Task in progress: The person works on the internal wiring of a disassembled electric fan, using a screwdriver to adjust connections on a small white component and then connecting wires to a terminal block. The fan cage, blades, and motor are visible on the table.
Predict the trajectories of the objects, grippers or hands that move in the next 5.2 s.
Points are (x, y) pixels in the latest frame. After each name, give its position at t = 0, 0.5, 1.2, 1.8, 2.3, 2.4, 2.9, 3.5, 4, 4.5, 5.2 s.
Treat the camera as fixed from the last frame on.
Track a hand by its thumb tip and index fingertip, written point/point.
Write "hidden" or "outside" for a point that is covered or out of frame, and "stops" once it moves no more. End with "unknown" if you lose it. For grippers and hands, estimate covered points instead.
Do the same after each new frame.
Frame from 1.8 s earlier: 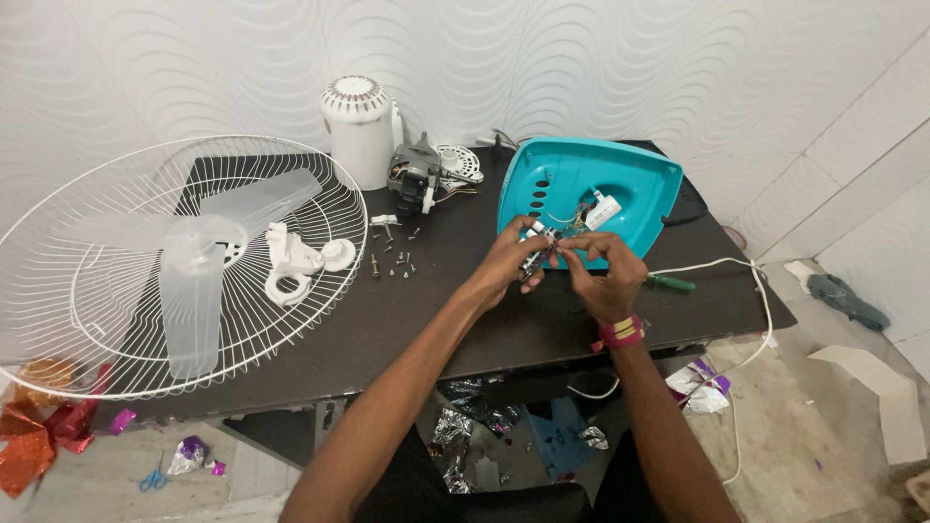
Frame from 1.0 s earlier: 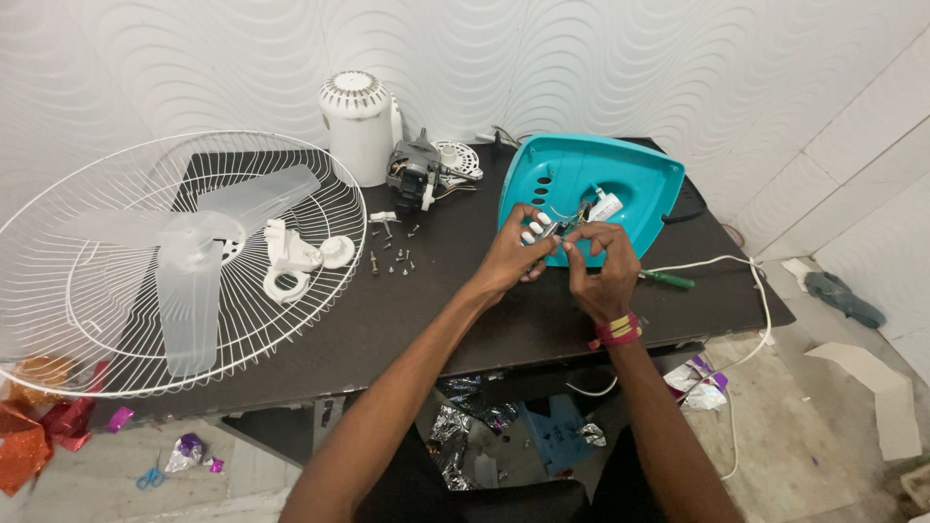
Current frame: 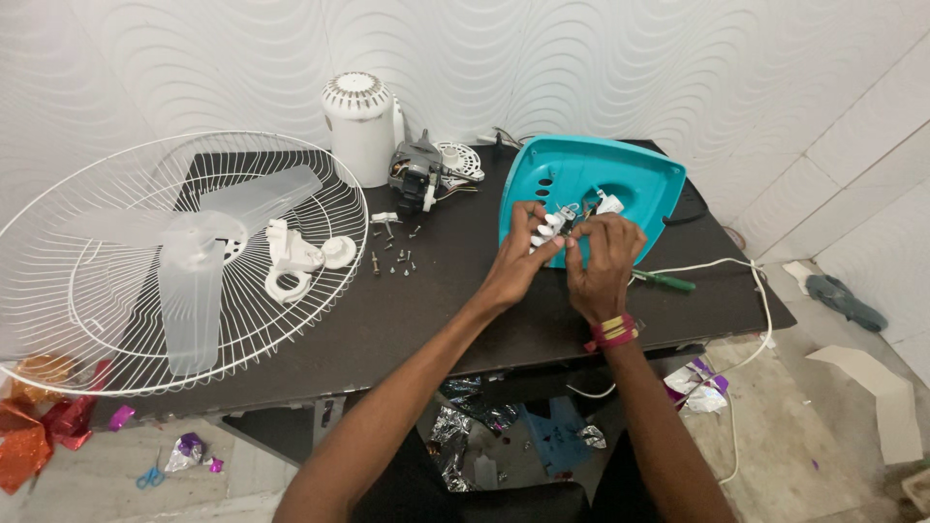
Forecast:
push-button switch block with white buttons: (551, 227) (555, 228) (550, 227) (536, 218) (533, 215) (532, 214) (534, 220) stops
bundle of thin fan wires: (575, 216) (582, 216) (580, 217) (575, 224) (563, 213) (560, 213) (568, 230) stops
left hand: (561, 238)/(543, 216) (563, 243)/(555, 205) (558, 232)/(558, 210) (543, 223)/(540, 203) (536, 217)/(538, 203) (536, 216)/(537, 204) (532, 217)/(529, 195) (534, 225)/(534, 205) (536, 224)/(536, 206) (533, 225)/(538, 206) (538, 235)/(538, 204)
right hand: (566, 237)/(576, 234) (576, 238)/(585, 229) (572, 234)/(577, 231) (586, 229)/(599, 213) (564, 214)/(565, 199) (559, 215)/(561, 205) (570, 225)/(573, 215) (561, 233)/(561, 227) stops

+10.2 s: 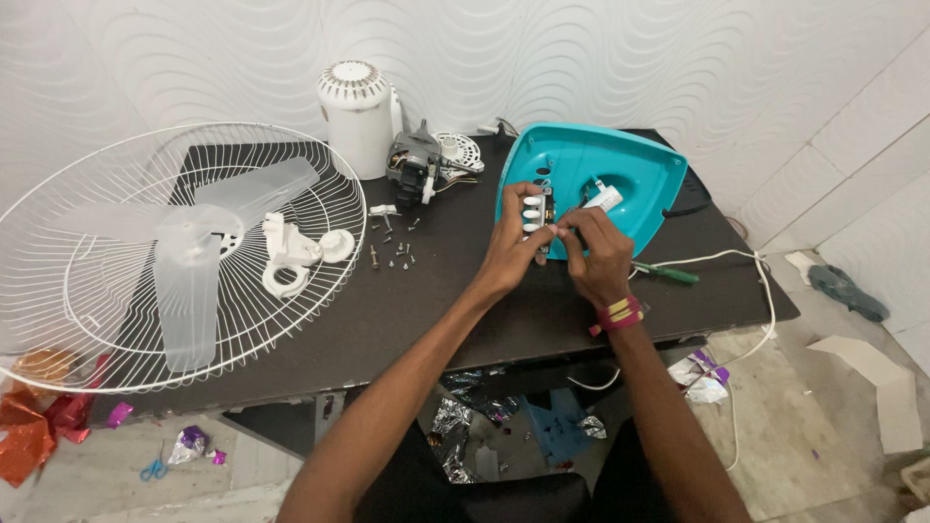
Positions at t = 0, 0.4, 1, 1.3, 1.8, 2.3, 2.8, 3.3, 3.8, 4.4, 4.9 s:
left hand: (555, 225)/(537, 191) (558, 227)/(544, 187) (561, 222)/(545, 186) (555, 215)/(540, 182) (549, 211)/(537, 183) (529, 195)/(522, 175) (530, 195)/(522, 173) (535, 200)/(525, 175) (538, 202)/(528, 176) (530, 196)/(528, 175) (527, 197)/(537, 174)
right hand: (560, 225)/(563, 223) (571, 218)/(570, 220) (574, 217)/(573, 219) (577, 219)/(571, 207) (561, 224)/(573, 214) (582, 231)/(579, 223) (564, 223)/(582, 215) (584, 209)/(589, 182) (601, 201)/(595, 201) (583, 214)/(585, 209) (575, 220)/(577, 215)

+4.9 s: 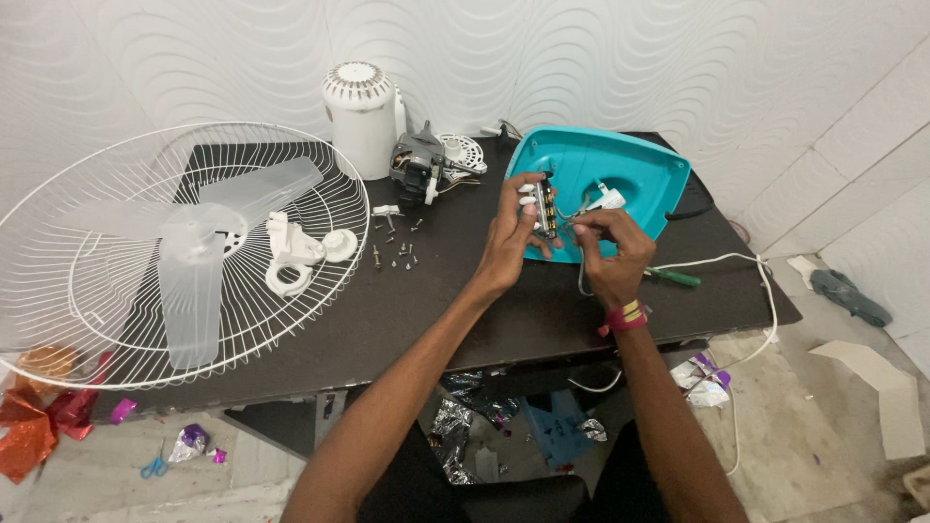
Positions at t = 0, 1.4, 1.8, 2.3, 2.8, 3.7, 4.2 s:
left hand: (530, 199)/(540, 177) (535, 204)/(536, 182) (534, 204)/(536, 182) (535, 205)/(537, 183) (534, 204)/(536, 182) (554, 227)/(533, 182) (554, 227)/(533, 182)

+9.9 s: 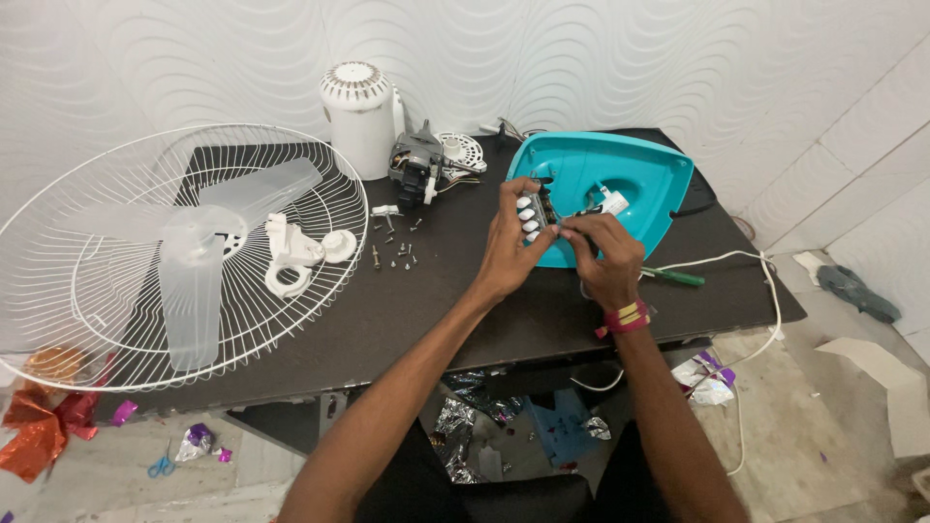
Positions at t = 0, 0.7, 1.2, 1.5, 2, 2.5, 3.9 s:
left hand: (556, 226)/(535, 186) (559, 232)/(543, 191) (556, 230)/(537, 187) (553, 230)/(537, 189) (553, 233)/(543, 194) (554, 227)/(551, 196) (553, 220)/(559, 192)

